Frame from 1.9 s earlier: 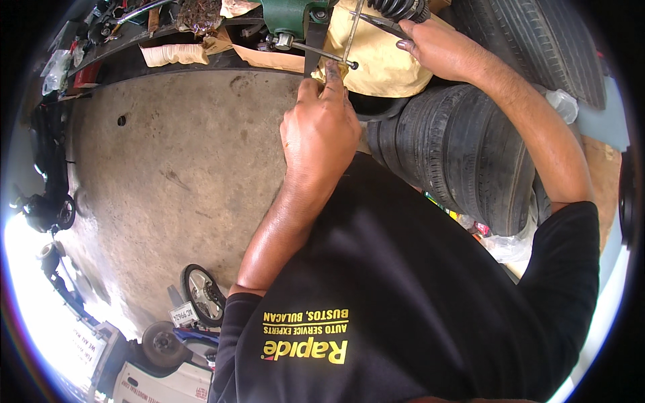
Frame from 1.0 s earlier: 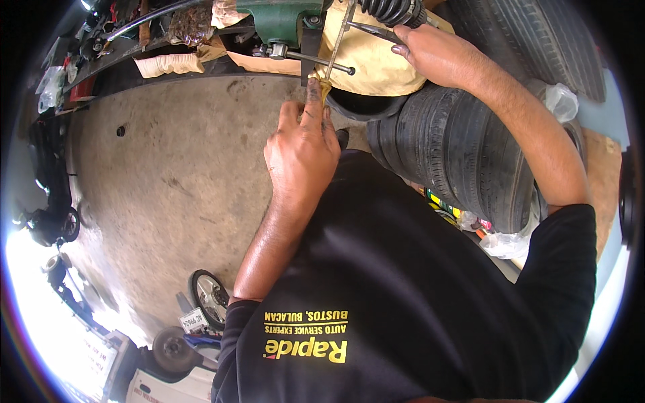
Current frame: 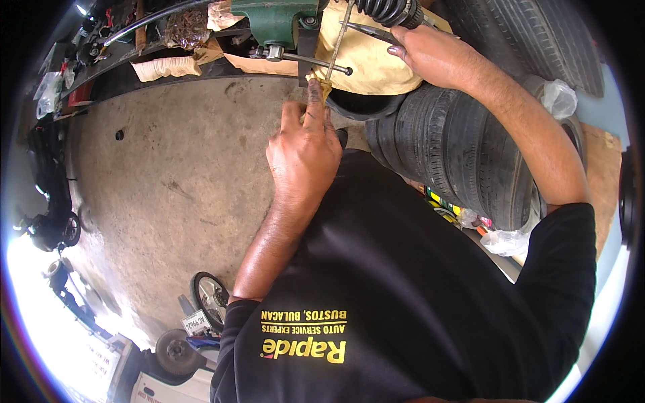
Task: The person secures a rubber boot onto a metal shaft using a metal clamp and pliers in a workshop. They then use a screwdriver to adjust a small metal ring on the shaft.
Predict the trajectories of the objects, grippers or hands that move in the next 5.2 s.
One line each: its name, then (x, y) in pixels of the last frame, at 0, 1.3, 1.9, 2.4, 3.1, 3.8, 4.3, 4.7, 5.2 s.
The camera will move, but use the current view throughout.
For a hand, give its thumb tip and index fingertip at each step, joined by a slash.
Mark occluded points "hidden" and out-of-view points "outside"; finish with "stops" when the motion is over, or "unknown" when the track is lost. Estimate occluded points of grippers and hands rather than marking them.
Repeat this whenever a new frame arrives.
yellow-handled screwdriver: (334, 60) (283, 78) outside outside outside outside (404, 13) (393, 16) (388, 21)
long-nose pliers: (384, 35) (380, 40) (390, 53) (396, 68) (404, 46) (404, 51) (413, 106) (423, 114) (421, 117)
left hand: (326, 119)/(313, 80) (279, 127)/(264, 96) outside (245, 2)/outside outside outside (349, 4)/outside (347, 10)/outside (342, 10)/outside
right hand: (394, 48)/(394, 32) (395, 52)/(398, 44) (400, 67)/(412, 62) (394, 82)/(407, 78) (394, 62)/(409, 64) (402, 64)/(414, 64) (409, 117)/(419, 123) (417, 125)/(425, 134) (417, 128)/(424, 135)

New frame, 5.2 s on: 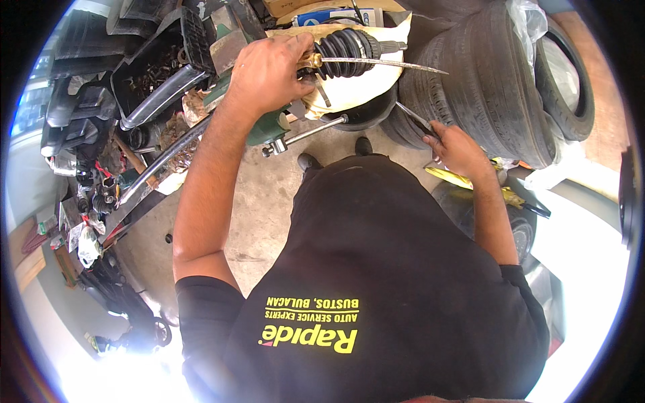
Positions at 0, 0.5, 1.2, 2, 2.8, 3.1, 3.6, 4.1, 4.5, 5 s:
yellow-handled screwdriver: (348, 60) (315, 51) (155, 76) (156, 70) stops
long-nose pliers: (423, 125) (414, 127) (399, 137) (394, 131) (339, 159) (292, 202) (244, 223) (144, 182) (151, 147) (162, 139)
left hand: (305, 78)/(303, 47) (284, 76)/(259, 59) (136, 96)/(136, 87) (293, 197)/(292, 179) (352, 277)/(350, 272) (292, 281)/(294, 278) (289, 291)/(289, 289) (243, 281)/(243, 279) (180, 255)/(179, 253) (202, 252)/(202, 249)
right hand: (425, 138)/(433, 138) (419, 139)/(427, 138) (404, 154)/(411, 151) (397, 150)/(404, 141) (352, 163)/(344, 150) (304, 207)/(296, 195) (256, 235)/(247, 215) (168, 180)/(144, 166) (171, 156)/(149, 132) (180, 146)/(159, 126)

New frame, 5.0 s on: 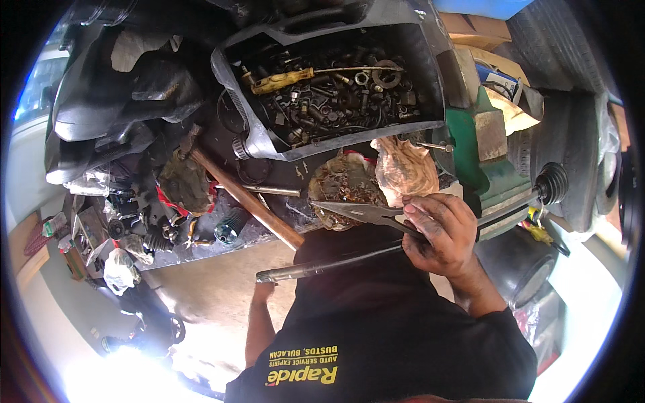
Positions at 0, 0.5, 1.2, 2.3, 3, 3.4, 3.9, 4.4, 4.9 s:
long-nose pliers: (383, 216) (382, 211) (375, 217) (374, 217) (374, 208) (374, 199) (451, 244) (479, 257) (512, 231)
small metal hose clamp: hidden hidden hidden (349, 94) (355, 156) (356, 236) (306, 255) (495, 311) (535, 322)
left hand: (278, 279)/(276, 274) (206, 219)/(185, 216) (331, 120)/(330, 96) (347, 99)/(338, 79) (336, 187)/(334, 100) (335, 247)/(322, 213) (300, 266)/(297, 240) (484, 322)/(507, 296) (526, 332)/(539, 317)
right hand: (412, 229)/(404, 206) (414, 229)/(409, 203) (407, 235)/(400, 207) (405, 237)/(398, 209) (400, 229)/(393, 200) (399, 221)/(395, 189) (449, 263)/(472, 252) (474, 273)/(494, 261) (512, 245)/(529, 236)

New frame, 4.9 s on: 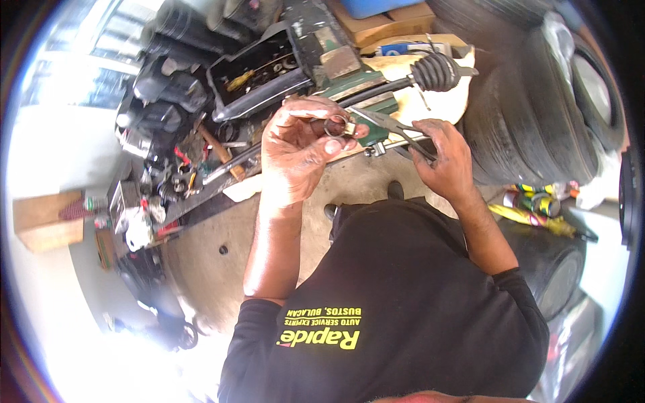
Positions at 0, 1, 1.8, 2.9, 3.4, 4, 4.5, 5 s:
yellow-handled screwdriver: (258, 70) (258, 70) hidden (254, 61) (424, 56) (411, 206) (391, 222) (404, 230)
long-nose pliers: (397, 128) (349, 94) hidden hidden (362, 97) stops
small metal hose clamp: (337, 127) (280, 201) (190, 230) (221, 234) (225, 194) (292, 184) (282, 210) (297, 219)
left hand: (336, 148)/(325, 112) (283, 208)/(273, 190) (193, 237)/(186, 227) (215, 229)/(218, 227) (226, 202)/(222, 186) (290, 194)/(288, 175) (279, 221)/(270, 199) (292, 232)/(283, 212)
right hand: (416, 151)/(416, 124) (370, 120)/(365, 92) (243, 74)/(239, 68) (248, 66)/(241, 59) (446, 66)/(450, 44) (443, 241)/(441, 218) (434, 270)/(422, 241) (442, 275)/(436, 255)

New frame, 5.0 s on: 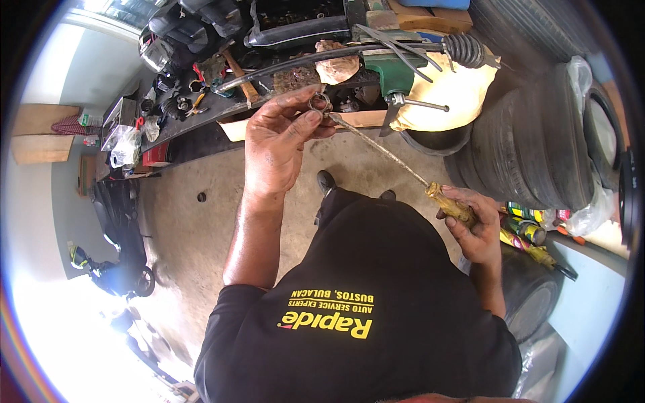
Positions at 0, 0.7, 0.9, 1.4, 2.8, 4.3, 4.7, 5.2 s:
yellow-handled screwdriver: (411, 171) (423, 172) (423, 167) (422, 170) (414, 167) (217, 116) (186, 116) (194, 111)
small metal hose clamp: (321, 103) (341, 117) (346, 114) (349, 107) (339, 98) (192, 91) (182, 86) (182, 86)
left hand: (311, 116)/(310, 92) (336, 119)/(338, 99) (342, 118)/(342, 99) (345, 113)/(346, 96) (335, 101)/(335, 87) (191, 96)/(190, 85) (180, 92)/(179, 81) (179, 90)/(179, 81)
right hand: (446, 221)/(445, 194) (448, 206)/(450, 184) (448, 202)/(451, 182) (460, 215)/(440, 182) (446, 208)/(444, 179) (271, 151)/(253, 120) (219, 142)/(229, 124) (242, 143)/(228, 112)

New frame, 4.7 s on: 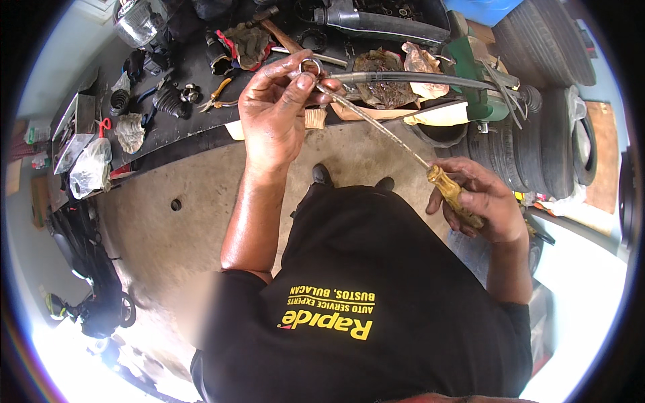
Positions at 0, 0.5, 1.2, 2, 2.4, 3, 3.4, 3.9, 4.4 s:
yellow-handled screwdriver: (413, 153) (411, 140) (415, 146) (422, 150) (423, 143) (429, 142) (425, 143) (432, 146) (435, 143)
small metal hose clamp: (310, 68) (305, 68) (316, 56) (320, 58) (328, 56) (339, 58) (335, 56) (341, 56) (349, 58)
left hand: (304, 78)/(299, 54) (299, 73)/(295, 55) (310, 65)/(304, 49) (311, 63)/(311, 46) (323, 61)/(324, 44) (330, 64)/(326, 49) (327, 61)/(324, 47) (332, 60)/(332, 45) (341, 61)/(341, 51)
right hand: (458, 200)/(437, 165) (442, 188)/(444, 151) (443, 192)/(447, 153) (460, 199)/(448, 163) (449, 195)/(446, 159) (459, 187)/(459, 153) (457, 192)/(449, 156) (464, 191)/(450, 159) (460, 188)/(465, 150)

